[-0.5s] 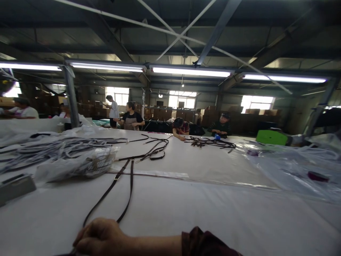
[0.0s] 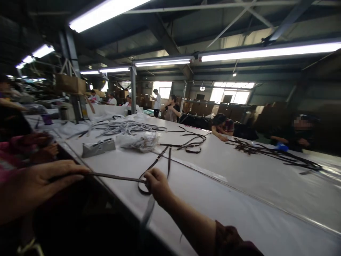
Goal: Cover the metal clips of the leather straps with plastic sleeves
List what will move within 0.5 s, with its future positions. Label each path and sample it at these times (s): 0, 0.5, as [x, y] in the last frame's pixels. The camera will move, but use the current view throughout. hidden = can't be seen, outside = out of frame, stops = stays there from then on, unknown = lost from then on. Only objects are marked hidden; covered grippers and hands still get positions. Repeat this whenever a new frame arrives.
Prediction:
dark brown leather strap: [117, 177] [93, 166]
translucent plastic sleeve: [148, 212] [143, 220]

